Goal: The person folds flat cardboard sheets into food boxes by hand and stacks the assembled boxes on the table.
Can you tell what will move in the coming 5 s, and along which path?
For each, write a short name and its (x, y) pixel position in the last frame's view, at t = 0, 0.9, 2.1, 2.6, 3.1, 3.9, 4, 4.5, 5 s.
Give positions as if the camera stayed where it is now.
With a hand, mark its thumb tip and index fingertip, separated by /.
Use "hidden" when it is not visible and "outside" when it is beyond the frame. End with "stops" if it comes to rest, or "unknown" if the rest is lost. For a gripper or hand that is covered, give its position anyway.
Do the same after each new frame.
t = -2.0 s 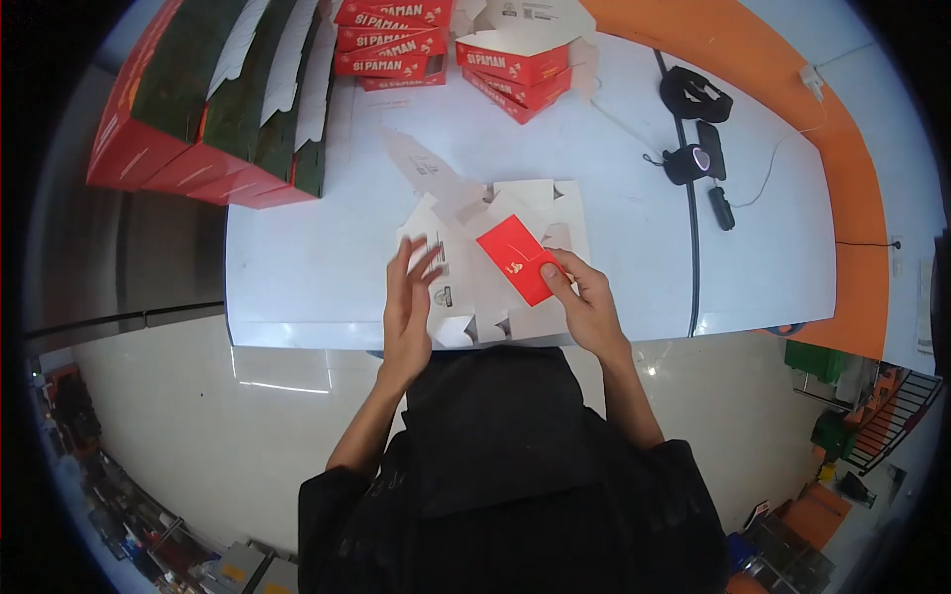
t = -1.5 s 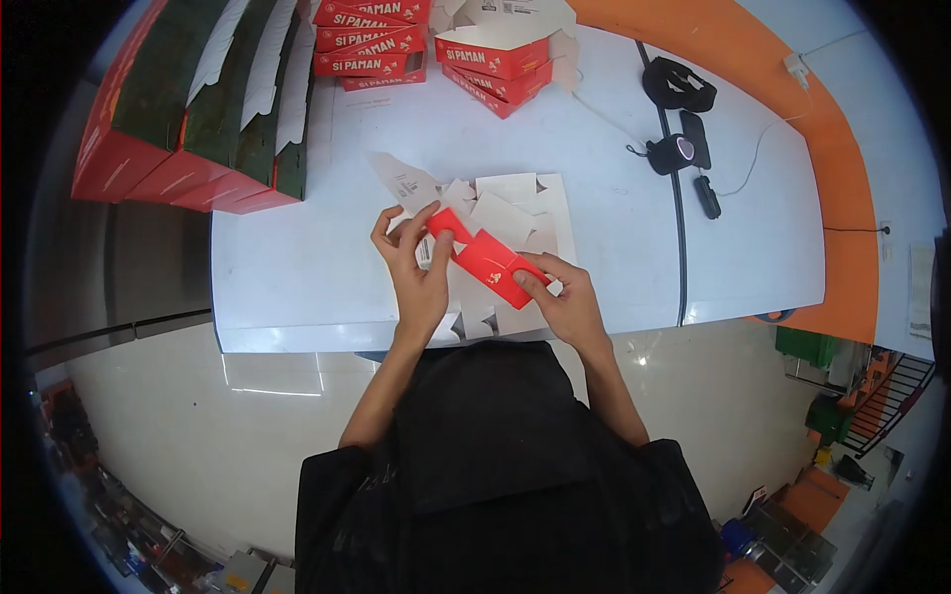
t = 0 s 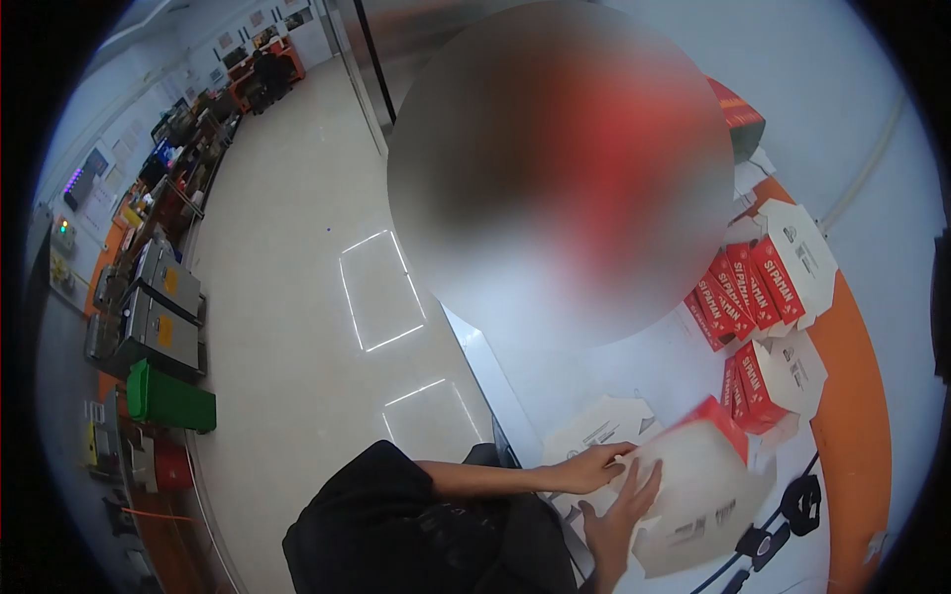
red and white food box: (695, 483) (644, 460) (633, 470) (636, 457) (818, 402) (798, 257) stops
red and white food box: (594, 431) (594, 431) (594, 431) (594, 431) (594, 431) (594, 431) (594, 431) (629, 476) (626, 474)
left hand: (622, 471)/(635, 453) (626, 490)/(633, 481) (613, 486)/(613, 483) (637, 485)/(639, 479) (626, 490)/(660, 456) (570, 537)/(616, 525) (570, 541)/(614, 531) (605, 533)/(609, 530) (591, 530)/(611, 520)
right hand: (606, 500)/(643, 462) (621, 499)/(623, 484) (650, 500)/(665, 488) (613, 504)/(662, 471) (783, 438)/(844, 450) (660, 519)/(707, 508) (606, 549)/(655, 539) (601, 561)/(629, 552) (712, 493)/(737, 483)

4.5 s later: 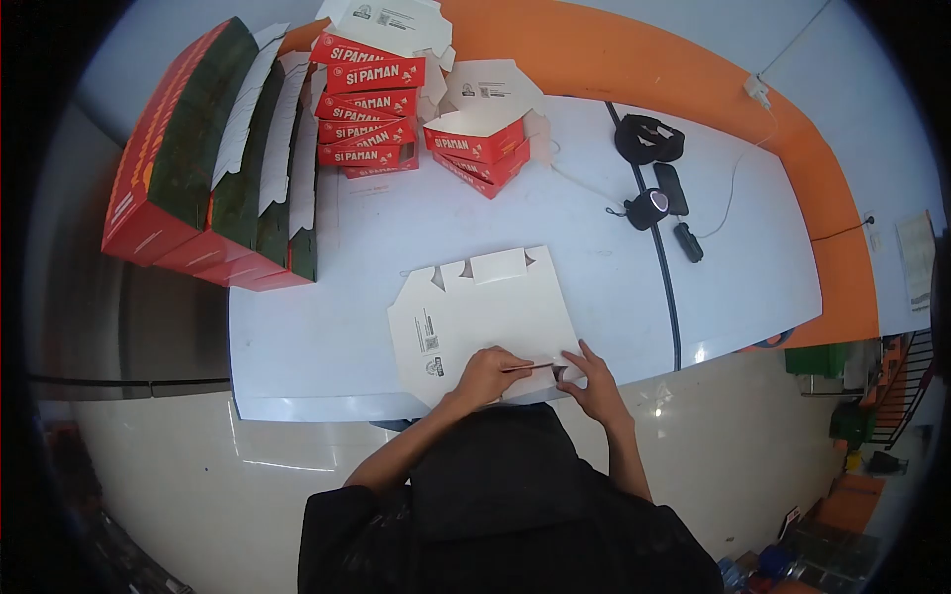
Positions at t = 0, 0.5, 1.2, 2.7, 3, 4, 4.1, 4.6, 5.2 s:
red and white food box: (379, 36) (379, 36) outside (368, 64) stops
red and white food box: (483, 319) (477, 323) (472, 320) (483, 308) (463, 312) (445, 319) (443, 314) (445, 324) (456, 324)
left hand: (528, 373)/(529, 365) (515, 387)/(516, 361) (512, 386)/(513, 379) (462, 317)/(471, 320) (443, 322)/(450, 325) (461, 335)/(459, 333) (460, 344)/(456, 332) (435, 358)/(419, 335) (446, 351)/(441, 327)
right hand: (563, 384)/(566, 353) (523, 263)/(532, 227) (321, 5)/(320, 3) (554, 339)/(570, 287) (529, 343)/(533, 312) (496, 334)/(485, 324) (502, 332)/(495, 322) (504, 344)/(501, 338) (491, 349)/(488, 338)

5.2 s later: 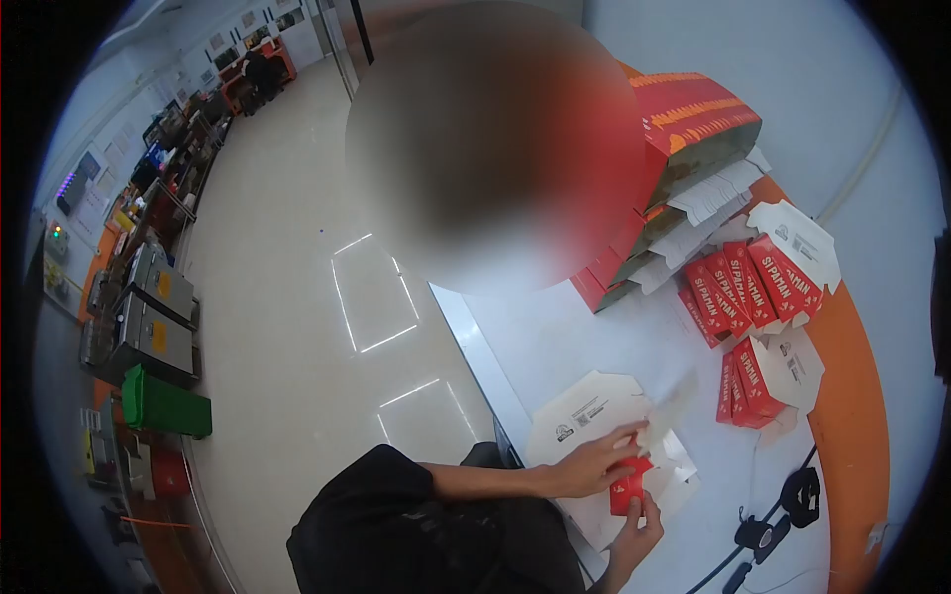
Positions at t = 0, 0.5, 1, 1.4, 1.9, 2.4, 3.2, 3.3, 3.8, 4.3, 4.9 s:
red and white food box: (642, 463) (699, 477) (696, 503) (680, 471) (655, 458) (648, 456) (643, 467) (636, 464) (634, 455) (784, 370) (789, 241)
left hand: (629, 472)/(645, 458) (625, 528)/(650, 524) (624, 491)/(651, 466) (626, 472)/(630, 451) (626, 490)/(638, 485) (623, 491)/(623, 482) (619, 483)/(612, 482) (621, 486)/(614, 485) (628, 479)/(627, 474) (660, 485)/(689, 441) (587, 522)/(632, 499)
right hand: (636, 500)/(641, 492) (626, 508)/(648, 493) (687, 546)/(697, 510) (623, 495)/(628, 479) (627, 499)/(633, 485) (636, 502)/(655, 483) (650, 491)/(665, 479) (642, 491)/(656, 476) (624, 490)/(655, 462) (752, 428)/(814, 421) (815, 363)/(845, 349)

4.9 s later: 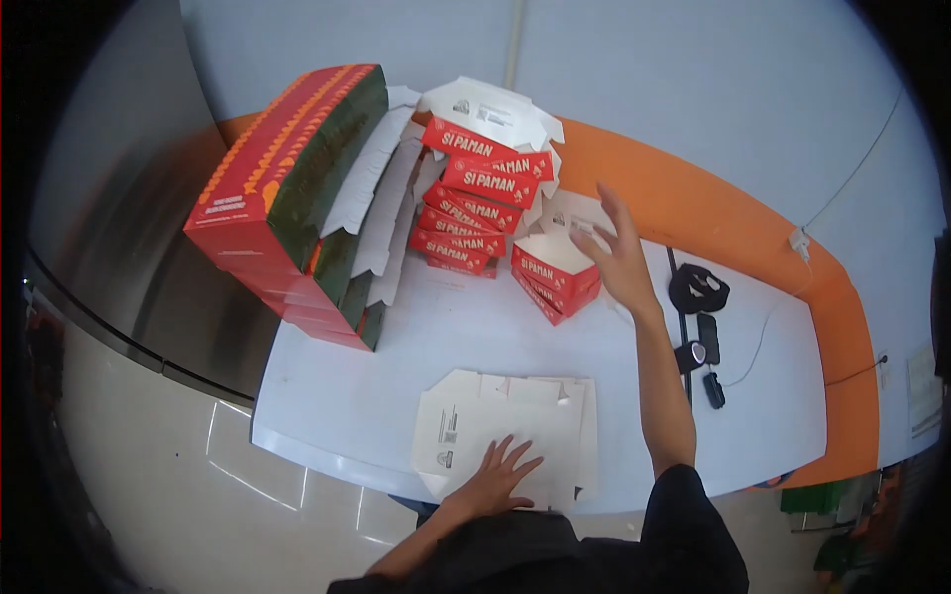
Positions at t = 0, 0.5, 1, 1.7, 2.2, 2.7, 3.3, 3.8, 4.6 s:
red and white food box: (508, 431) (508, 447) (532, 437) (530, 444) (516, 425) (543, 426) (560, 427) (583, 434) (524, 438)
left hand: (530, 504)/(541, 458) (548, 494)/(552, 487) (538, 472)/(536, 468) (542, 483)/(545, 477) (510, 522)/(514, 505) (516, 461)/(522, 446) (543, 482)/(553, 466) (519, 469)/(517, 439) (514, 490)/(526, 470)
right hand: (574, 231)/(602, 186) (581, 521)/(607, 477) (576, 462)/(582, 455) (557, 474)/(550, 464) (574, 449)/(577, 443) (565, 469)/(565, 462) (549, 479)/(551, 463) (566, 497)/(573, 431) (528, 478)/(514, 466)

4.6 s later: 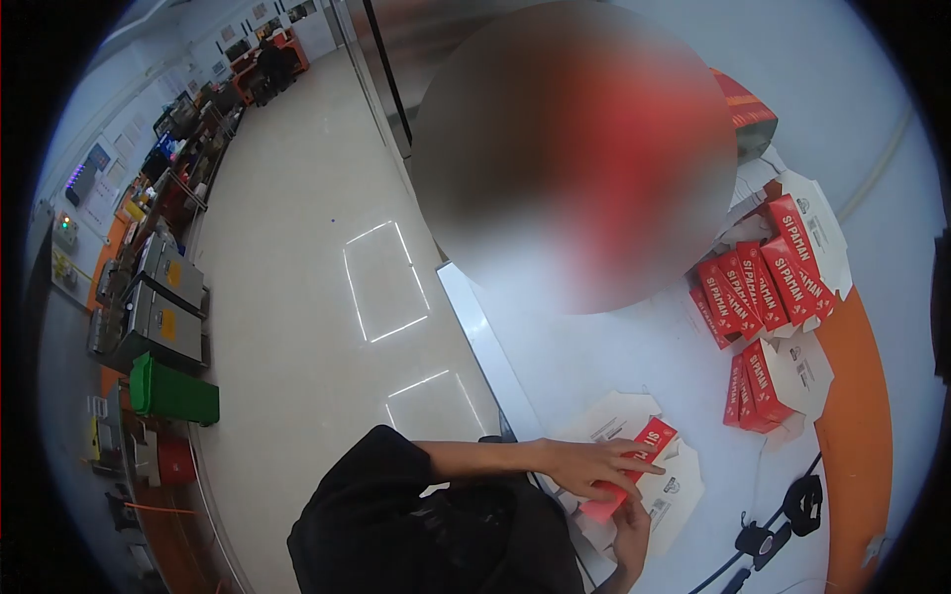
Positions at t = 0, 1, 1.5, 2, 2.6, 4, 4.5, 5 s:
red and white food box: (651, 475) (654, 467) (646, 475) (651, 456) (754, 416) (815, 239) stops
red and white food box: (606, 423) (606, 423) (606, 423) (606, 423) (606, 423) (624, 468) (619, 462) (620, 471)
short stack of red food boxes: (773, 383) (773, 383) (773, 383) (773, 383) (773, 383) (773, 383) (779, 393) (784, 422)
left hand: (609, 502)/(633, 497) (635, 464)/(630, 457) (630, 489)/(625, 485) (641, 498)/(643, 493) (657, 509)/(698, 457) (603, 530)/(609, 526) stops
right hand: (616, 504)/(617, 486) (687, 540)/(705, 537) (653, 497)/(672, 488) (634, 503)/(649, 486) (706, 473)/(784, 475) (593, 561)/(634, 548) (737, 398)/(788, 412) (765, 454)/(794, 450)

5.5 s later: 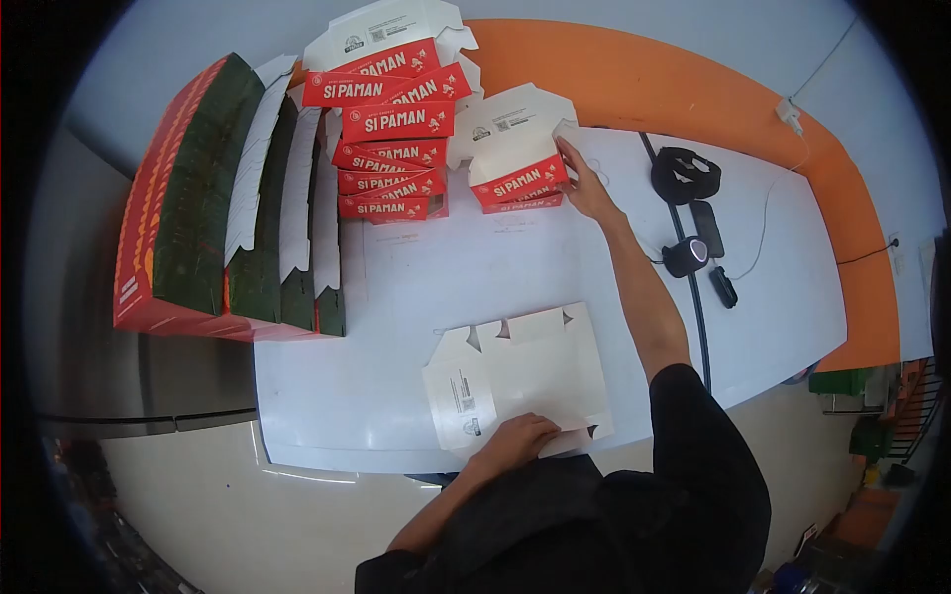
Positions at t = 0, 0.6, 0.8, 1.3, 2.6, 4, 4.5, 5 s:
red and white food box: (517, 379) (520, 379) (517, 379) (533, 369) (470, 378) (585, 375) (550, 374) (518, 384)
left hand: (552, 437)/(556, 432) (552, 433)/(555, 427) (551, 422)/(551, 419) (522, 389)/(527, 388) (466, 456)/(453, 435) (552, 489)/(563, 470) (494, 427)/(481, 397) (490, 460)/(476, 421)
right hand: (558, 186)/(557, 141) (572, 175)/(573, 130) (573, 220)/(598, 171) (623, 425)/(622, 365) (564, 426)/(554, 415) (542, 435)/(540, 412) (509, 489)/(479, 441) (527, 435)/(514, 429)

